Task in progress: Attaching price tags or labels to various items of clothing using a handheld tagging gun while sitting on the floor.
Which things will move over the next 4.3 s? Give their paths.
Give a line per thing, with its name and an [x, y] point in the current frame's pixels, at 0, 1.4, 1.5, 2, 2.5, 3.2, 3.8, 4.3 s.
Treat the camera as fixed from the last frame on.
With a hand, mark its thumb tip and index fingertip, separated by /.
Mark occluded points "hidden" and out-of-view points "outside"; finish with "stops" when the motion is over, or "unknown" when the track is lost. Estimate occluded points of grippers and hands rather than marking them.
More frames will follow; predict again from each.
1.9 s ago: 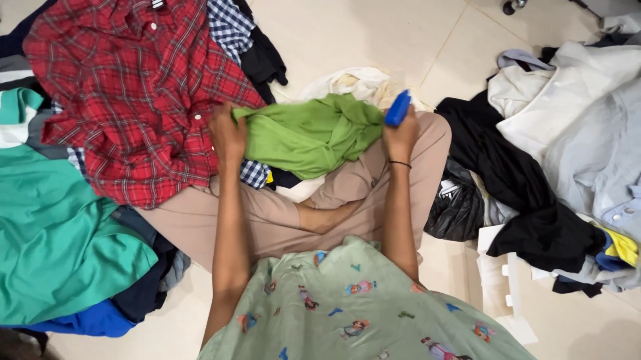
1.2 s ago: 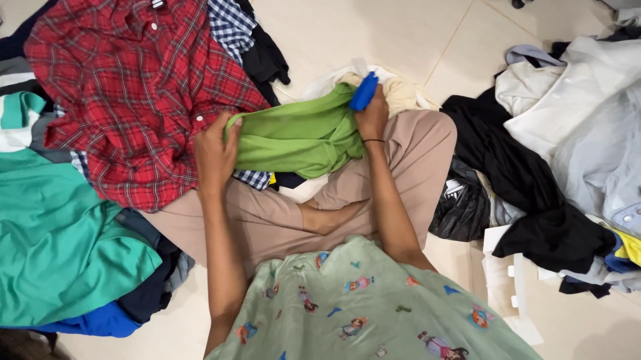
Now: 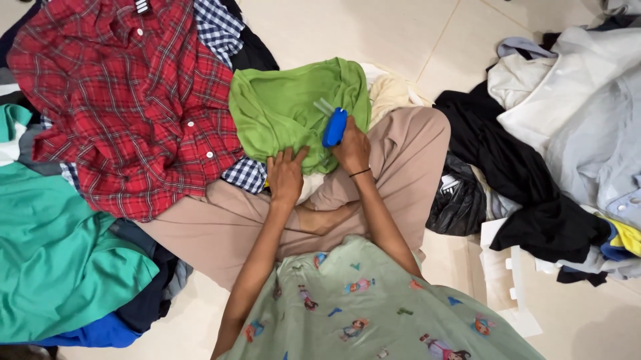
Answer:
green garment: [295, 110] [297, 129] stops
blue tagging gun: [335, 127] [479, 233] [473, 234] [474, 236] [477, 234] [488, 236] [486, 235] [483, 232]
black and white striped tag: hidden hidden hidden hidden [461, 204] [478, 204] [473, 209] [469, 211]
left hand: [296, 165]/[307, 149] [454, 200]/[463, 197] [446, 194]/[456, 190] [452, 200]/[455, 199] [458, 198]/[459, 195] [476, 194]/[472, 193] [473, 203]/[486, 197] [477, 204]/[483, 191]
right hand: [332, 145]/[345, 123] [471, 226]/[472, 221] [466, 227]/[467, 222] [467, 229]/[463, 226] [469, 227]/[465, 224] [478, 227]/[475, 224] [478, 227]/[476, 222] [469, 220]/[482, 220]

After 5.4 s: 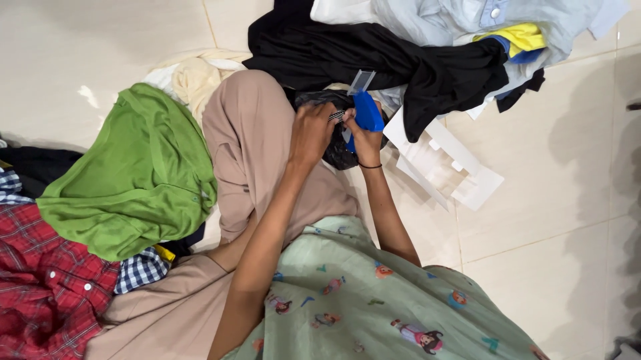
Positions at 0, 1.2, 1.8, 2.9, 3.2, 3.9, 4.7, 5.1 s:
green garment: [134, 176] [134, 176] [134, 176] [125, 175] [154, 173] [150, 163] [142, 152] [138, 155]
blue tagging gun: [366, 114] [347, 121] [290, 117] [158, 138] [152, 140] [166, 154] [156, 165] [156, 168]
black and white striped tag: [337, 117] [320, 102] hidden [138, 144] [130, 147] [145, 161] [135, 179] [136, 183]
left hand: [336, 120]/[335, 114] [319, 103]/[316, 102] [250, 110]/[253, 105] [78, 115]/[72, 105] [124, 107]/[111, 102] [59, 189]/[36, 180] [124, 185]/[96, 188] [109, 197]/[98, 192]
right hand: [345, 113]/[355, 108] [332, 108]/[333, 106] [273, 105]/[290, 95] [133, 132]/[150, 134] [126, 134]/[139, 138] [137, 147]/[153, 153] [131, 164]/[140, 167] [132, 168]/[141, 170]

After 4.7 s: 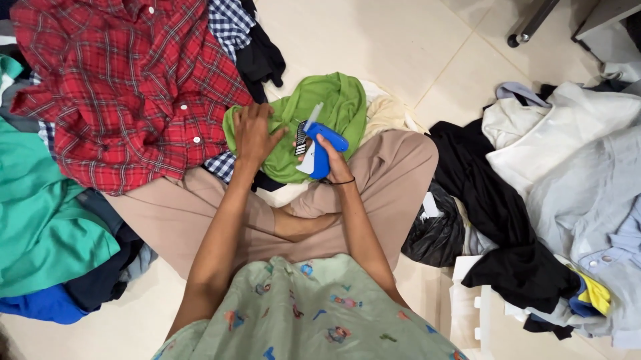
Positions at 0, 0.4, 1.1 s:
left hand: [283, 131]/[271, 115] [273, 129]/[274, 120] [272, 128]/[287, 121]

